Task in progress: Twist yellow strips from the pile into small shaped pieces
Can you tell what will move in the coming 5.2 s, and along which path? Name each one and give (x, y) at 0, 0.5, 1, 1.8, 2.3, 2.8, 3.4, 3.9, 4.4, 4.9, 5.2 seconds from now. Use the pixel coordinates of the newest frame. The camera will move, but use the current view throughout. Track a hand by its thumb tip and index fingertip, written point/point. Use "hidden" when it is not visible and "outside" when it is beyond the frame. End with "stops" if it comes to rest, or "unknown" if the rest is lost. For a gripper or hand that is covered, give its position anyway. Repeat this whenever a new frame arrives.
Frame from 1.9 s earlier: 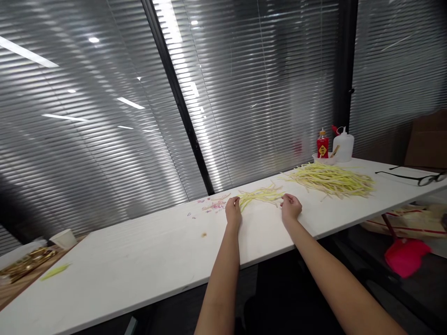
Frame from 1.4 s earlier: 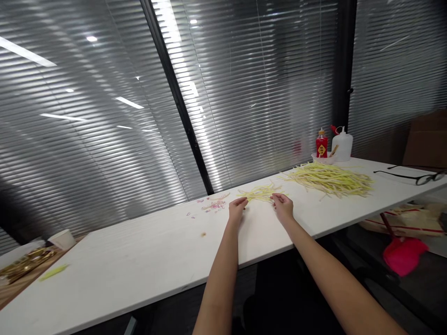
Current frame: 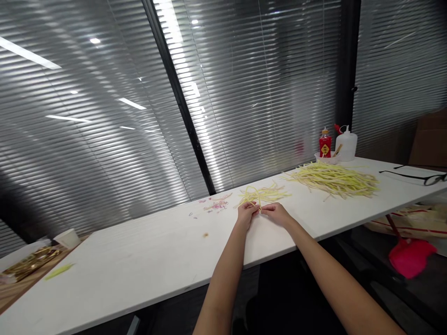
left hand: (260, 206)/(256, 204) (263, 207)/(259, 205) (261, 205)/(252, 200) (265, 215)/(266, 205) (267, 213)/(268, 204) (266, 213)/(269, 205) (265, 213)/(266, 202) (265, 207)/(265, 210) (264, 207)/(264, 212) (262, 206)/(263, 209) (266, 209)/(267, 212)
right hand: (261, 212)/(259, 211) (261, 212)/(259, 212) (262, 208)/(263, 209) (263, 210)/(264, 211) (263, 209)/(265, 211) (264, 209)/(265, 211) (262, 208)/(266, 210) (264, 208)/(265, 202) (262, 209)/(262, 207) stops

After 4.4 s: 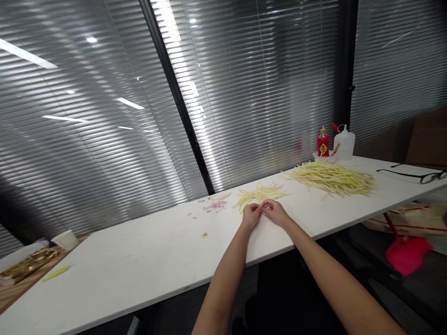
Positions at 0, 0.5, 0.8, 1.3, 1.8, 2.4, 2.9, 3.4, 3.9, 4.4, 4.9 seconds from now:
yellow strip: (261, 206) (260, 206) (263, 207) (265, 211) (264, 214) (263, 215) (265, 220) (266, 221) (268, 221) (268, 222) (265, 226)
right hand: (262, 208)/(262, 207) (261, 206)/(261, 205) (263, 204)/(262, 205) (264, 204)/(265, 208) (262, 209)/(262, 212) (262, 206)/(262, 208) (263, 204)/(262, 209) (264, 205)/(262, 209) (261, 208)/(262, 215) (259, 211)/(262, 217) (263, 205)/(262, 208)

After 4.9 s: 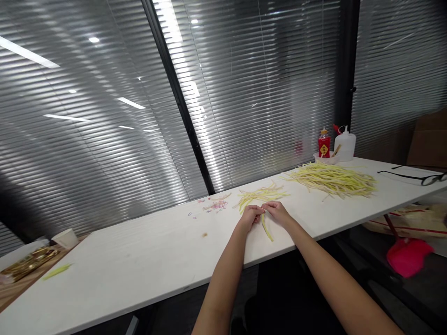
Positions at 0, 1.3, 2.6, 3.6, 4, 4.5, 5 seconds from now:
yellow strip: (265, 226) (265, 227) (263, 202) (262, 207) stops
left hand: (264, 212)/(263, 213) (266, 211)/(266, 213) (258, 201)/(255, 205) (263, 204)/(260, 208) stops
right hand: (263, 206)/(262, 209) (265, 203)/(264, 206) (268, 198)/(267, 198) (262, 206)/(263, 206) (263, 208)/(261, 207) stops

